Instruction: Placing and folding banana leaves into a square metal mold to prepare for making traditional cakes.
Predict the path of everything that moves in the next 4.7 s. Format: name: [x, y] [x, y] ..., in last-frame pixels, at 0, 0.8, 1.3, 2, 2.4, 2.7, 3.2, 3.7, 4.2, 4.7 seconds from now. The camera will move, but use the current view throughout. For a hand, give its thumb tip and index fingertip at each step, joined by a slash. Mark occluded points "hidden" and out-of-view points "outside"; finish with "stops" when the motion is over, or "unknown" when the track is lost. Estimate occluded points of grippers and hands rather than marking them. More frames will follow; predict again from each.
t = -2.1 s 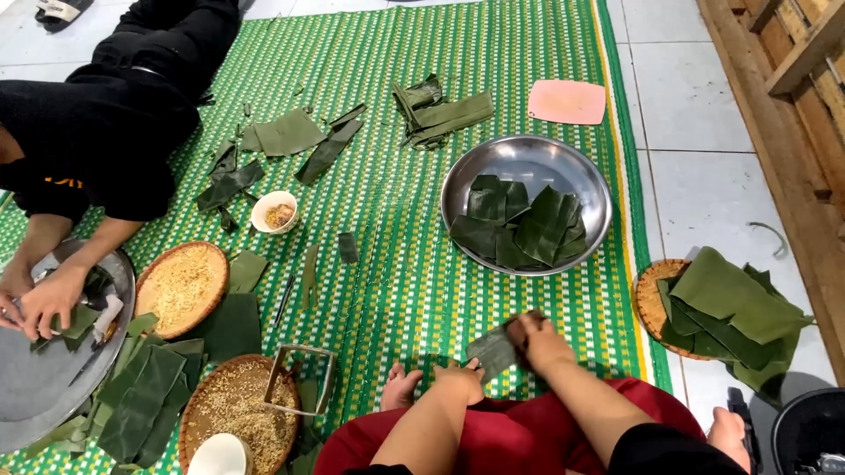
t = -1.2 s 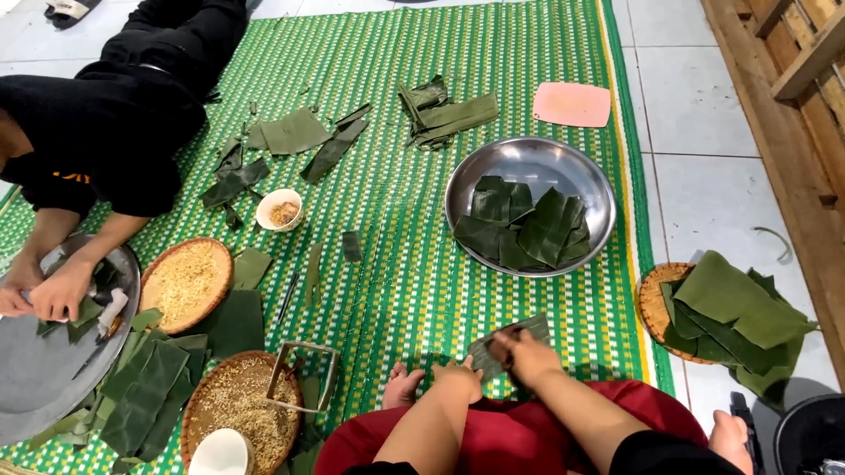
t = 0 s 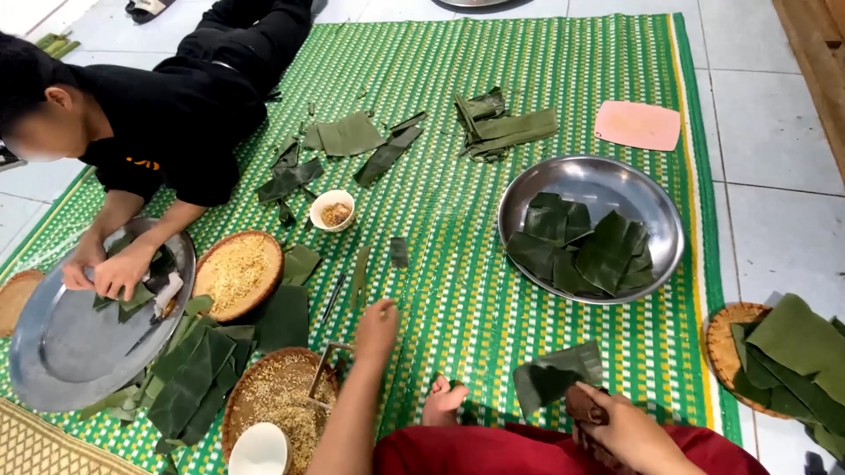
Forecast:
brown wiping cloth: [590, 416] [571, 399] [568, 400] [570, 403] [571, 402] [573, 401] [573, 408] [577, 399] [584, 392] [579, 396]
left hand: [392, 310]/[391, 304] [331, 323]/[318, 340] [330, 327]/[309, 344] [322, 324]/[311, 333] [323, 326]/[300, 343] [319, 333]/[303, 338] [322, 337]/[306, 333] [265, 391]/[252, 386] [237, 415]/[216, 414] [249, 411]/[228, 426]
right hand: [587, 427]/[578, 384] [572, 413]/[562, 382] [572, 413]/[562, 386] [572, 416]/[564, 389] [574, 416]/[566, 387] [574, 416]/[565, 385] [574, 422]/[566, 393] [579, 411]/[572, 390] [584, 403]/[583, 378] [579, 408]/[572, 387]

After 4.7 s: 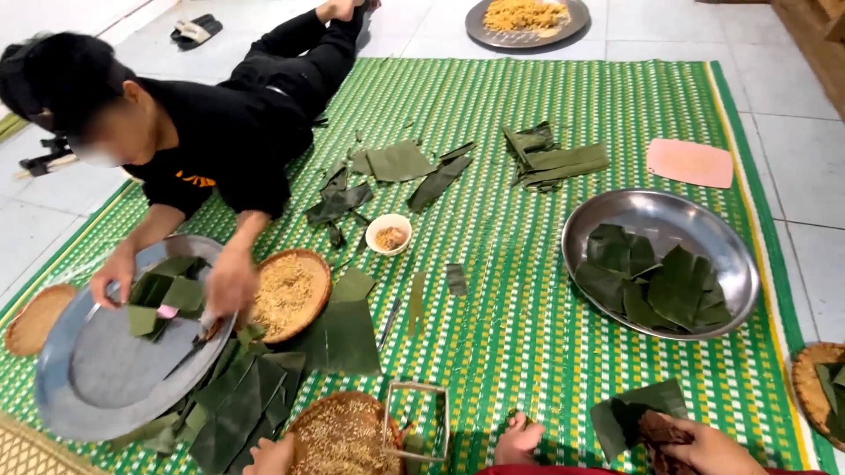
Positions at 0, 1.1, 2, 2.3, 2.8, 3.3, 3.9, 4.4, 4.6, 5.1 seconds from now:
brown wiping cloth: [664, 438] [660, 433] [657, 431] [659, 433] [642, 427] [657, 435] [658, 441] [659, 445] [662, 444] [688, 412]
small banana leaf strip: hidden hidden hidden hidden hidden [220, 472] [347, 417] [543, 440] [625, 465] [625, 432]
left hand: [293, 433]/[268, 449] [531, 433]/[524, 425] [531, 429]/[528, 425] [530, 429]/[523, 423] [525, 421]/[519, 418] [530, 425]/[523, 423] outside/[322, 462] [516, 436]/[527, 423] [617, 448]/[578, 417] [617, 421]/[584, 382]
right hand: [666, 451]/[653, 427] [662, 446]/[651, 418] [662, 445]/[651, 419] [664, 449]/[654, 421] [642, 447]/[639, 395] [657, 452]/[655, 414] [659, 454]/[658, 415] [663, 459]/[660, 418] [663, 457]/[662, 411] [694, 417]/[732, 393]

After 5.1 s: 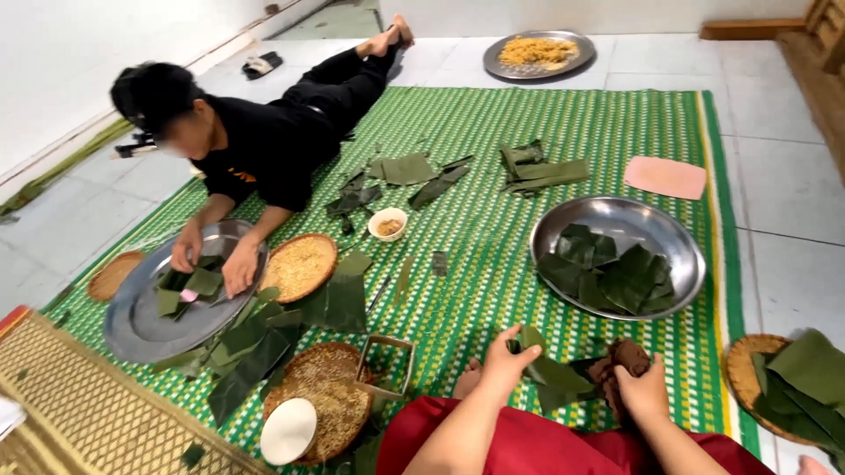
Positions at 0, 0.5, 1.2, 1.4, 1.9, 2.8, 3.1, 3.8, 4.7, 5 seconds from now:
brown wiping cloth: [618, 368] [618, 362] [589, 363] [596, 364] [602, 376] [572, 407] [590, 386] [584, 392] [662, 386] [604, 356]
small banana leaf strip: [553, 372] [547, 350] [521, 350] [521, 349] [545, 379] [529, 385] [546, 339] [248, 377] hidden hidden
left hand: [537, 352]/[520, 327] [526, 355]/[512, 316] [505, 328]/[495, 336] [507, 339]/[497, 346] [521, 375]/[515, 382] [511, 362]/[492, 361] [519, 333]/[526, 329] [508, 374]/[512, 365] [648, 372]/[643, 360] [590, 346]/[587, 345]
right hand: [619, 369]/[658, 354] [635, 357]/[614, 366] [599, 355]/[589, 362] [604, 352]/[598, 359] [605, 365]/[622, 370] [574, 405]/[570, 409] [595, 394]/[587, 367] [599, 403]/[578, 378] outside outside

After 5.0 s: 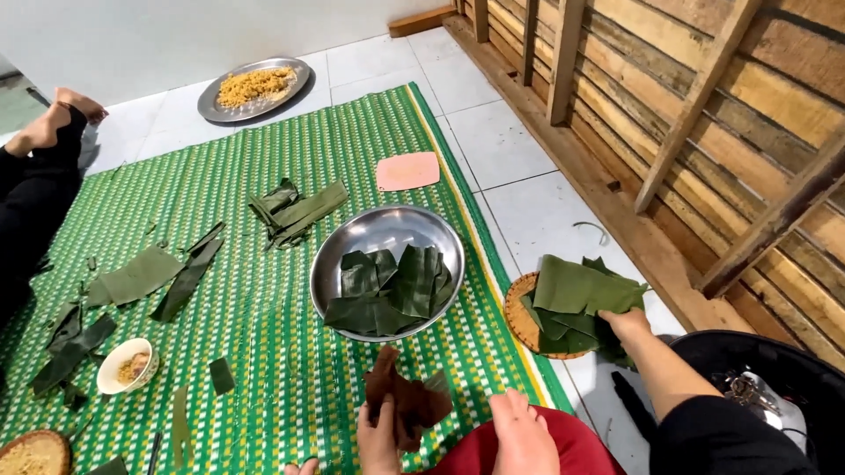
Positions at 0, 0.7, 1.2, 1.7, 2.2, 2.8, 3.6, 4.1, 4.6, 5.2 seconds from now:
brown wiping cloth: [403, 398] [410, 396] [410, 391] [401, 394] [256, 441] [290, 429] [334, 460] [346, 446] [392, 393] [324, 422]
rectangular banana leaf piece: [615, 330] [615, 289] [621, 294] [613, 262] [354, 405] [320, 467] [320, 467] [328, 434] [317, 458] [346, 426]
left hand: [385, 400]/[385, 395] [391, 396]/[394, 392] [393, 391]/[400, 386] [391, 395]/[386, 391] [239, 450]/[250, 452] [282, 438]/[276, 424] outside outside/[362, 461] outside/[362, 457] outside/[364, 446]
right hand: [602, 314]/[615, 316] [628, 316]/[638, 311] [642, 300]/[649, 307] [637, 262]/[640, 257] [383, 370]/[383, 369] [342, 387]/[344, 349] outside/[336, 430] [363, 450]/[347, 439] [407, 399]/[402, 393] [342, 432]/[314, 413]

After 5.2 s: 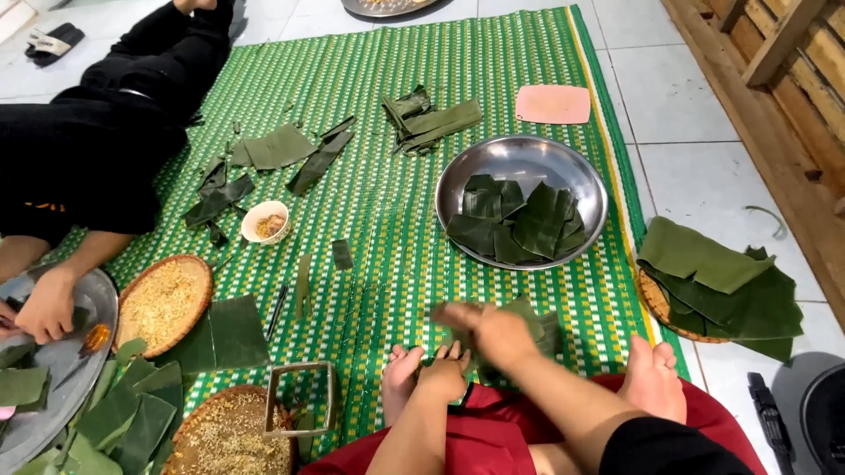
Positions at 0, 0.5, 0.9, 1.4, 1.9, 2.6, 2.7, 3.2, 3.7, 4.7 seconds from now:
brown wiping cloth: [456, 319] [450, 353] [479, 325] [481, 282] [469, 326] [495, 279] [449, 302] [484, 313] [511, 303] [514, 303]
rectangular banana leaf piece: [515, 323] [505, 325] [500, 326] [481, 338] [504, 320] [480, 333] [514, 315] [482, 330] stops
left hand: [455, 383]/[469, 354] [459, 386]/[464, 375] [456, 386]/[468, 354] [462, 390]/[470, 354] [463, 389]/[469, 352] [462, 387]/[468, 350] [462, 388]/[468, 352] [460, 389]/[467, 350] [459, 389]/[467, 351] [451, 351]/[453, 346]
right hand: [471, 333]/[448, 309] [471, 384]/[439, 353] [491, 335]/[473, 318] [506, 311]/[482, 270] [487, 338]/[471, 318] [504, 297]/[498, 271] [473, 327]/[437, 291] [495, 320]/[490, 305] [525, 318]/[520, 295] [535, 322]/[517, 289]

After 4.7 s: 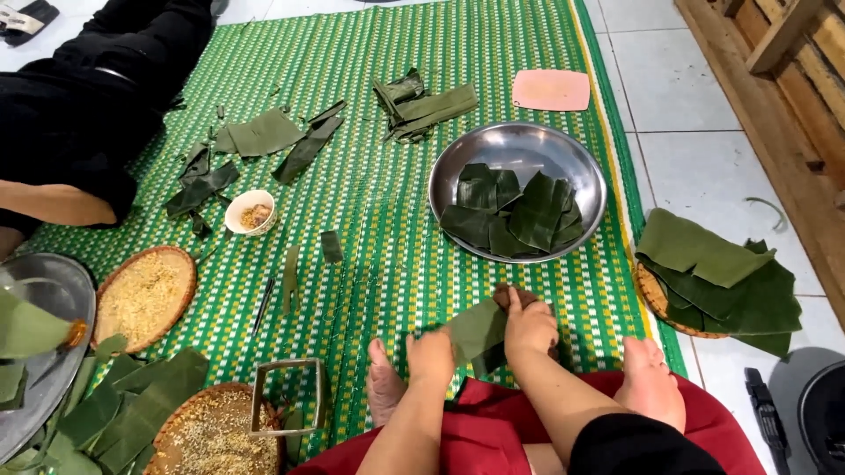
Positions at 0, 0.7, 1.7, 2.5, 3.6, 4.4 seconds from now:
brown wiping cloth: [510, 298] [482, 324] [461, 329] [460, 336] [506, 298] [501, 442]
rectangular banana leaf piece: [477, 329] [500, 309] [516, 320] [498, 307] [490, 320] [490, 320]
left hand: [444, 348]/[447, 343] [448, 356]/[448, 319] [466, 357]/[458, 360] [458, 350]/[458, 365] [454, 374]/[452, 376] [436, 368]/[439, 358]
right hand: [530, 318]/[513, 284] [502, 341]/[490, 316] [478, 352]/[464, 318] [477, 352]/[456, 322] [507, 326]/[532, 282] [532, 467]/[534, 423]

